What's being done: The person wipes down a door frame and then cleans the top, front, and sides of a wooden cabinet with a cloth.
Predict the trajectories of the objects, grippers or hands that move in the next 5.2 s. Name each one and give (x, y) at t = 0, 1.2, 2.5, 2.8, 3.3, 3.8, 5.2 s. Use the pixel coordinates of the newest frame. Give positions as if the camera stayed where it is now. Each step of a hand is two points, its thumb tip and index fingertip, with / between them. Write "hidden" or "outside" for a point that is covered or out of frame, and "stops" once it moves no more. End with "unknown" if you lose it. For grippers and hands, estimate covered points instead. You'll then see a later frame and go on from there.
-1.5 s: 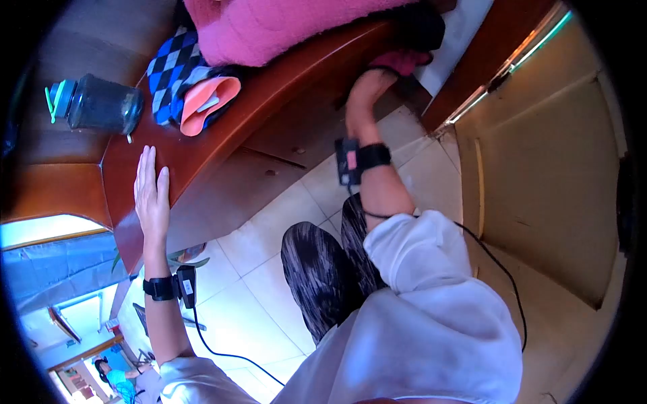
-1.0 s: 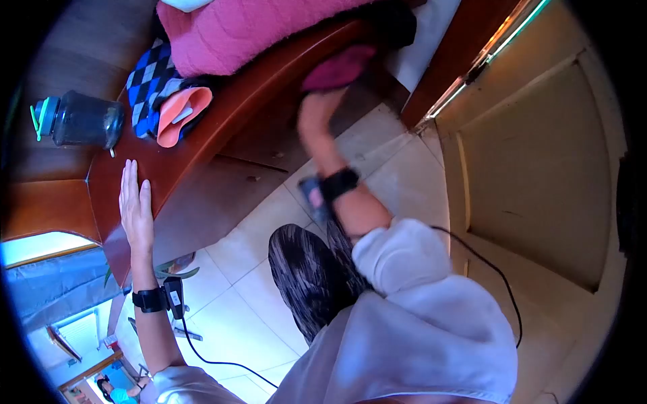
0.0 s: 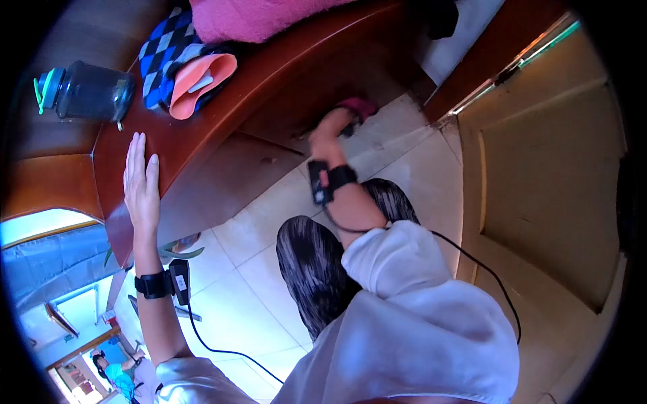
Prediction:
pink and dark gray cleaning cloth: (355, 110) (396, 77) (303, 156) (256, 165) (335, 126) (249, 199) (104, 270)
right hand: (328, 116)/(334, 111) (391, 74)/(395, 72) (304, 142)/(297, 136) (266, 140)/(256, 136) (325, 122)/(327, 108) (247, 186)/(240, 168) (253, 34)/(241, 43)

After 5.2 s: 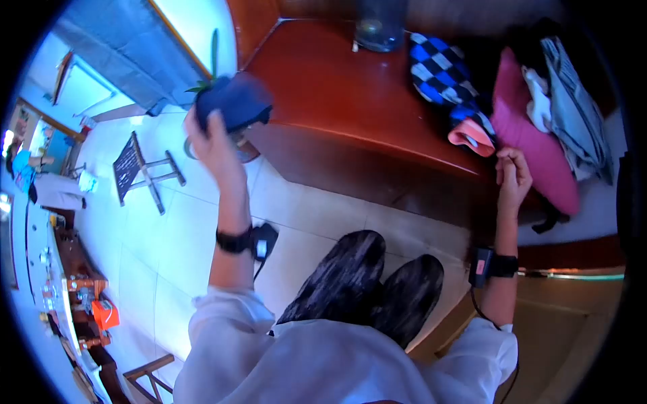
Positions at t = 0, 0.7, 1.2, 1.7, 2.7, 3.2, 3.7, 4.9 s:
pink and dark gray cleaning cloth: (235, 102) (294, 30) (328, 57) (331, 27) (371, 111) (392, 70) (241, 87) (242, 81)
left hand: (217, 112)/(212, 102) (303, 44)/(300, 30) (324, 85)/(328, 63) (342, 41)/(340, 30) (362, 137)/(375, 120) (409, 103)/(408, 90) (255, 109)/(252, 89) (256, 92)/(251, 79)
right hand: (507, 157)/(501, 154) (509, 151)/(501, 147) (511, 147)/(501, 143) stops

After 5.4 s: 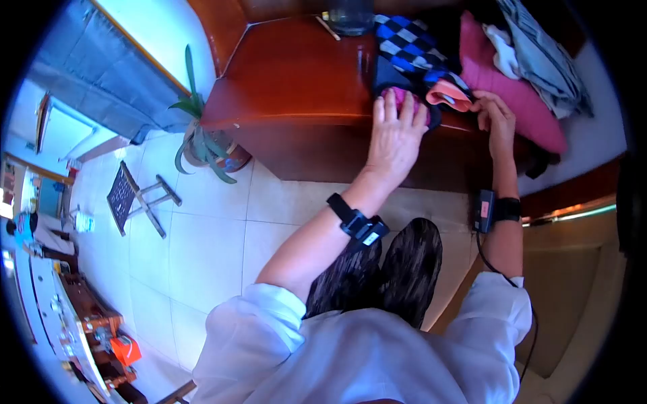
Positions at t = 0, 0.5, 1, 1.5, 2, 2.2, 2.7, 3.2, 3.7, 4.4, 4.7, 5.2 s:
pink and dark gray cleaning cloth: (402, 99) (209, 113) (280, 126) (218, 138) (234, 144) (230, 143) (265, 169) (280, 178) (241, 141) (292, 180) (266, 158) (359, 154)
left hand: (419, 125)/(418, 105) (228, 125)/(217, 114) (306, 135)/(291, 122) (225, 133)/(213, 133) (243, 140)/(235, 139) (236, 137)/(229, 136) (270, 170)/(259, 166) (282, 177)/(278, 172) (269, 136)/(250, 131) (283, 173)/(291, 171) (271, 157)/(272, 151) (354, 170)/(353, 158)
right hand: (485, 99)/(474, 92) (487, 99)/(477, 95) (487, 100)/(477, 94) (487, 100)/(478, 94) (489, 101)/(479, 96) (490, 100)/(479, 96) (493, 103)/(486, 96) (499, 104)/(494, 96) (489, 101)/(481, 96) (492, 102)/(486, 96) (489, 101)/(482, 94) (487, 101)/(480, 95)

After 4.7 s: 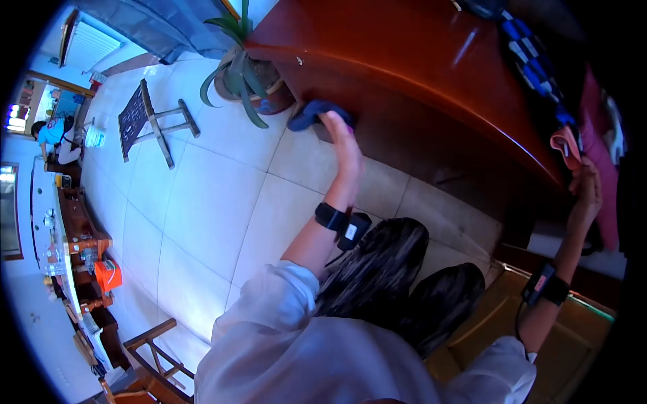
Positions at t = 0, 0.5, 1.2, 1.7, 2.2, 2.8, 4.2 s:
pink and dark gray cleaning cloth: (319, 114) (438, 153) (416, 134) (507, 173) (362, 120) (441, 154) (453, 172)
left hand: (328, 116)/(329, 108) (425, 168)/(428, 154) (437, 143)/(432, 116) (482, 176)/(496, 177) (358, 127)/(374, 120) (419, 155)/(434, 154) (431, 171)/(454, 177)

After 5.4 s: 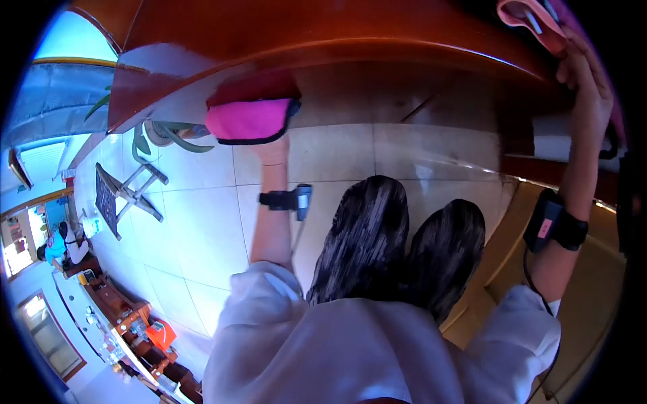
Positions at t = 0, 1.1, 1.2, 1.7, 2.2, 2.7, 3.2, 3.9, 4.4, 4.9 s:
pink and dark gray cleaning cloth: (251, 120) (310, 122) (284, 124) (275, 126) (334, 122) (239, 126) (252, 128) (401, 128) (449, 152) (443, 169)
left hand: (274, 110)/(261, 98) (292, 110)/(308, 100) (274, 111)/(287, 101) (261, 115)/(273, 97) (317, 108)/(336, 104) (212, 124)/(224, 107) (226, 123)/(238, 115) (374, 114)/(387, 111) (450, 171)/(462, 136) (472, 83)/(474, 22)
right hand: (572, 49)/(561, 27) (562, 42)/(553, 26) (561, 42)/(552, 24) (562, 41)/(554, 24) (559, 39)/(552, 19) (564, 46)/(558, 27) (566, 44)/(563, 27) (550, 32)/(540, 21) (579, 82)/(571, 58) (465, 171)/(455, 156)

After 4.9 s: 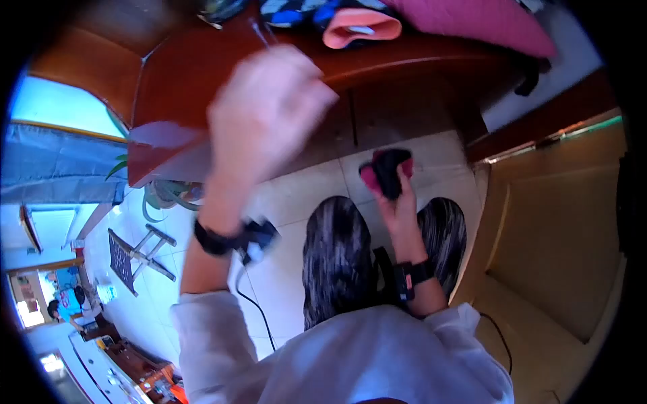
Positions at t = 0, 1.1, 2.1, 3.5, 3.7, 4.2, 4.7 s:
pink and dark gray cleaning cloth: (386, 172) (357, 134) (342, 174) (363, 170) (355, 152) (412, 126) (428, 93)
left hand: (319, 102)/(308, 68) (280, 59)/(267, 33) (267, 58)/(254, 36) (269, 56)/(259, 39) (274, 56)/(265, 38) (257, 60)/(249, 36) (263, 58)/(256, 32)
right hand: (403, 165)/(395, 158) (354, 136)/(362, 125) (349, 164)/(354, 160) (365, 166)/(365, 164) (354, 149)/(354, 144) (403, 121)/(416, 116) (403, 104)/(439, 94)

